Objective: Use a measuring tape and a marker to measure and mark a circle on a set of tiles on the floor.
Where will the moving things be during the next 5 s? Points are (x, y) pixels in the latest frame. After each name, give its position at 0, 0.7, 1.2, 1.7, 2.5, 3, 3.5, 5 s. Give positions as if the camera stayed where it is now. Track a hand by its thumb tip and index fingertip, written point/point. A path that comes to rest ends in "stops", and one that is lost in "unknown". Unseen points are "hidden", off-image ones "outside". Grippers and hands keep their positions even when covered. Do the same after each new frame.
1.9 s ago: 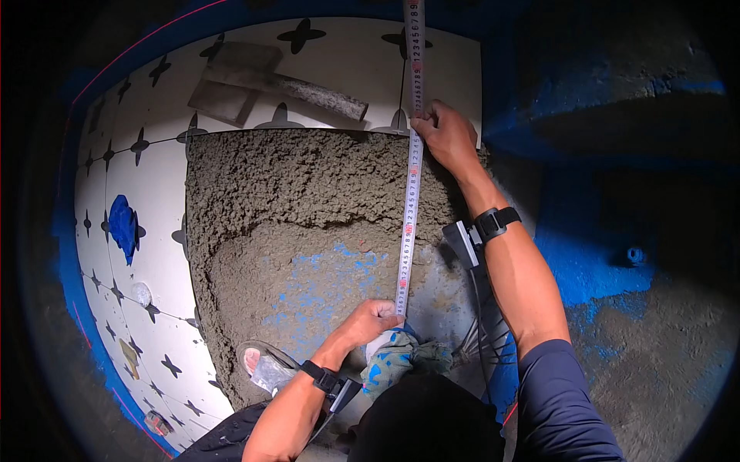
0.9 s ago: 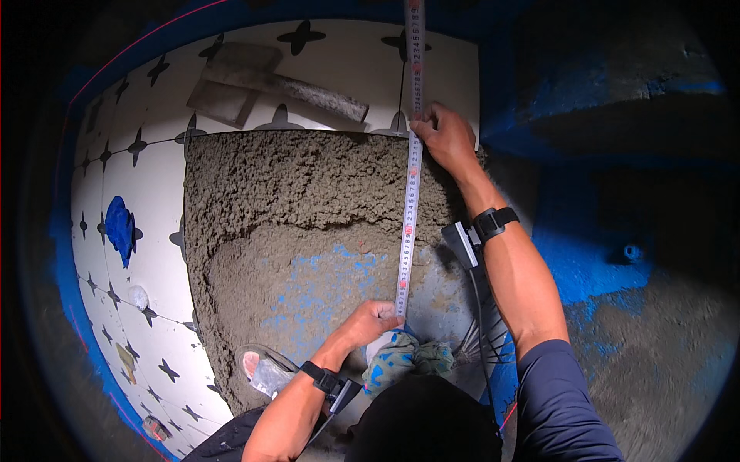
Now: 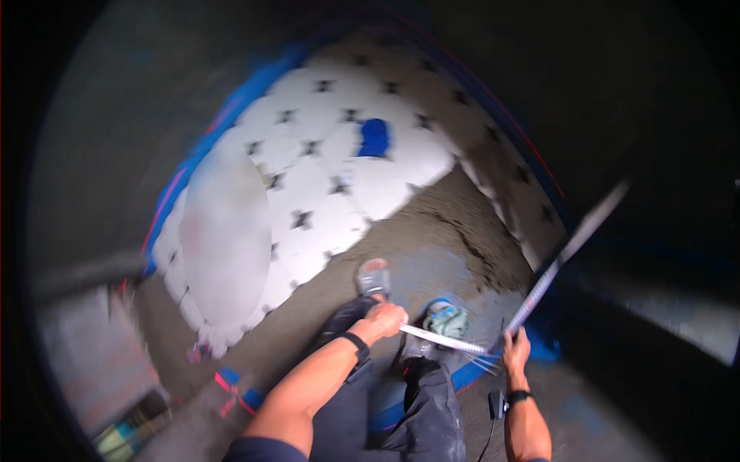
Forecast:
white measuring tape strip: (512, 327) (103, 334) (83, 346) (108, 332) (101, 306) (69, 310) (72, 324) (54, 184)
left hand: (395, 326)/(398, 327) (255, 418)/(257, 417) (229, 439)/(233, 441) (216, 413)/(220, 414) (121, 373)/(125, 378) (65, 314)/(62, 309) (72, 319)/(74, 321) (51, 205)/(52, 202)
right hand: (507, 332)/(513, 335) (167, 362)/(163, 353) (96, 351)/(97, 346) (114, 316)/(115, 312) (99, 303)/(103, 299) (77, 316)/(77, 311) (56, 285)/(56, 278) (46, 184)/(47, 183)

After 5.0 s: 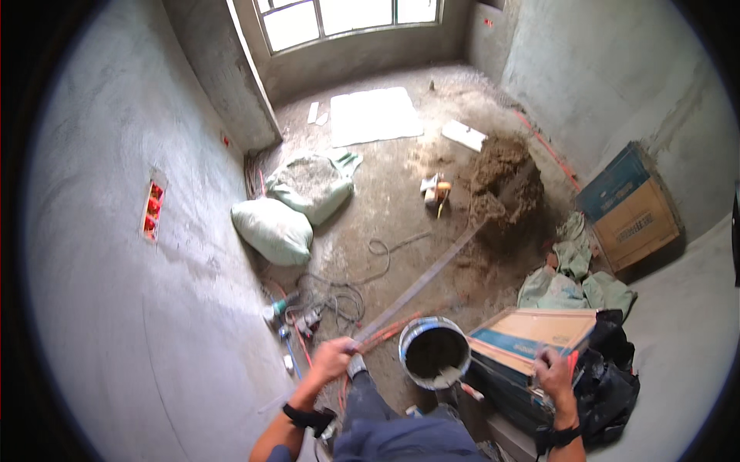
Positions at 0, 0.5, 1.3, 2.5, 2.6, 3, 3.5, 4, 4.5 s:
white measuring tape strip: (387, 314) (370, 293) (420, 110) (387, 48) (362, 49) (384, 30) (343, 50) (329, 46) (324, 42)
white marker with red end: hidden hidden hidden (402, 41) (417, 37) (374, 33) (416, 34) (400, 40) (399, 51)
left hand: (346, 356)/(356, 350) (318, 322)/(320, 322) (373, 125)/(369, 131) (356, 53)/(358, 52) (337, 52)/(338, 53) (364, 35)/(363, 28) (328, 49)/(324, 51) (314, 50)/(310, 50) (328, 35)/(324, 35)
right hand: (538, 361)/(540, 359) (325, 328)/(326, 323) (378, 119)/(378, 123) (392, 44)/(393, 46) (413, 36)/(412, 39) (365, 33)/(365, 36) (412, 36)/(412, 36) (394, 41)/(396, 43) (393, 52)/(394, 53)

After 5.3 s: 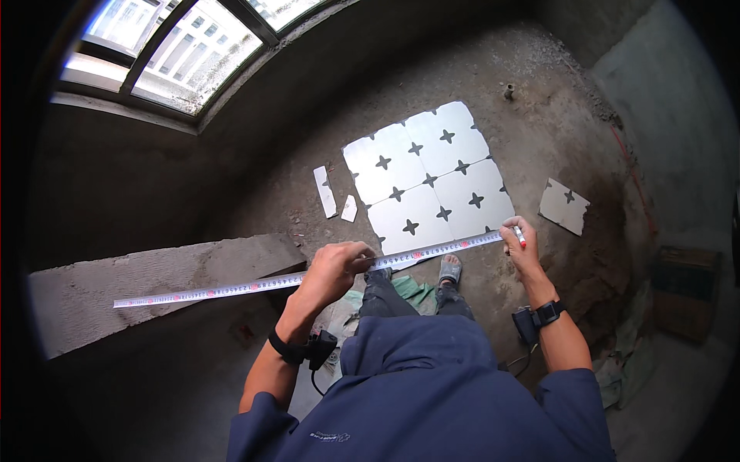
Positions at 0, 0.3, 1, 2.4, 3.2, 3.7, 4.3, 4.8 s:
white measuring tape strip: (306, 277) (335, 268) (319, 266) (357, 212) (362, 212) stops
white marker with red end: (519, 237) (540, 235) (536, 235) (464, 189) (447, 193) (444, 192) stops
left hand: (368, 264)/(370, 258) (342, 261)/(340, 260) (333, 260)/(331, 256) (354, 211)/(352, 213) stops
right hand: (502, 229)/(503, 228) (522, 226)/(525, 224) (520, 227)/(520, 226) (458, 187)/(459, 187) (439, 190)/(440, 189) (436, 188)/(437, 189) stops

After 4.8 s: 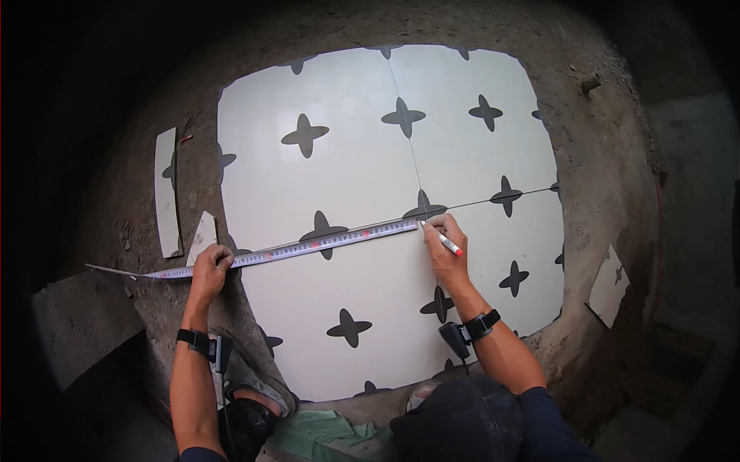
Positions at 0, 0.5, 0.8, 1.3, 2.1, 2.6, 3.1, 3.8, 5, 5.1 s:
white measuring tape strip: (240, 261) (241, 261) (241, 261) (242, 273) (248, 293) (249, 292) (268, 213) hidden outside outside
white marker with red end: (445, 240) (440, 239) (440, 239) (441, 250) (447, 267) (451, 277) (628, 402) hidden hidden hidden

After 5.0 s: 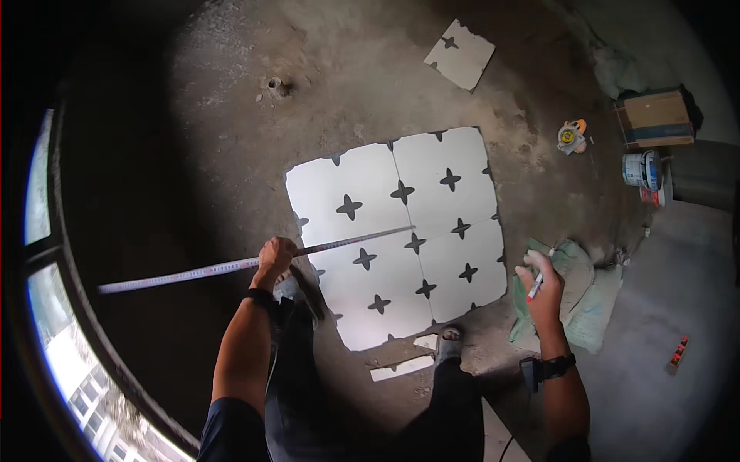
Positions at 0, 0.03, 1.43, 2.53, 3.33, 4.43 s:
white measuring tape strip: (272, 259) (276, 256) hidden hidden hidden (307, 247)
white marker with red end: (536, 284) (526, 281) (492, 276) (516, 321) (507, 289) (426, 231)
left hand: (301, 252)/(303, 253) (299, 248)/(300, 248) (229, 288)/(225, 260) (306, 400)/(289, 346) (269, 227)/(277, 201) (302, 247)/(302, 248)
right hand: (524, 274)/(538, 256) (508, 272)/(521, 255) (479, 273)/(483, 264) (510, 313)/(511, 307) (495, 281)/(498, 273) (417, 224)/(414, 222)

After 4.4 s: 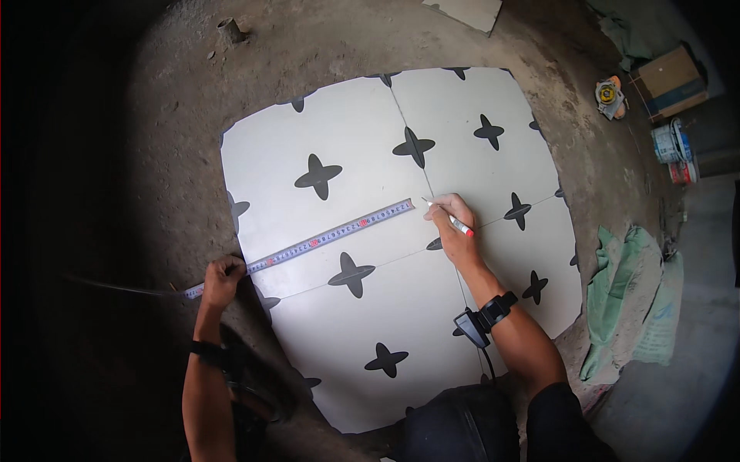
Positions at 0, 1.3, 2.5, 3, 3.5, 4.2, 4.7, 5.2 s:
white measuring tape strip: (250, 269) (259, 287) (280, 318) (285, 291) (290, 284) (297, 286) (292, 286) (289, 291)
white marker with red end: (453, 221) (446, 230) (493, 285) (504, 293) (473, 268) (436, 259) stops
left hand: (240, 269)/(241, 270) (247, 288)/(249, 286) (268, 319)/(269, 319) (275, 290)/(273, 292) (280, 283)/(281, 282) (276, 285)/(276, 283) (273, 285)/(269, 283) (270, 289)/(248, 294)
right hand: (435, 207)/(430, 206) (427, 221)/(426, 222) (476, 274)/(481, 264) (489, 284)/(494, 273) (456, 267)/(465, 249) (425, 258)/(427, 241) stops

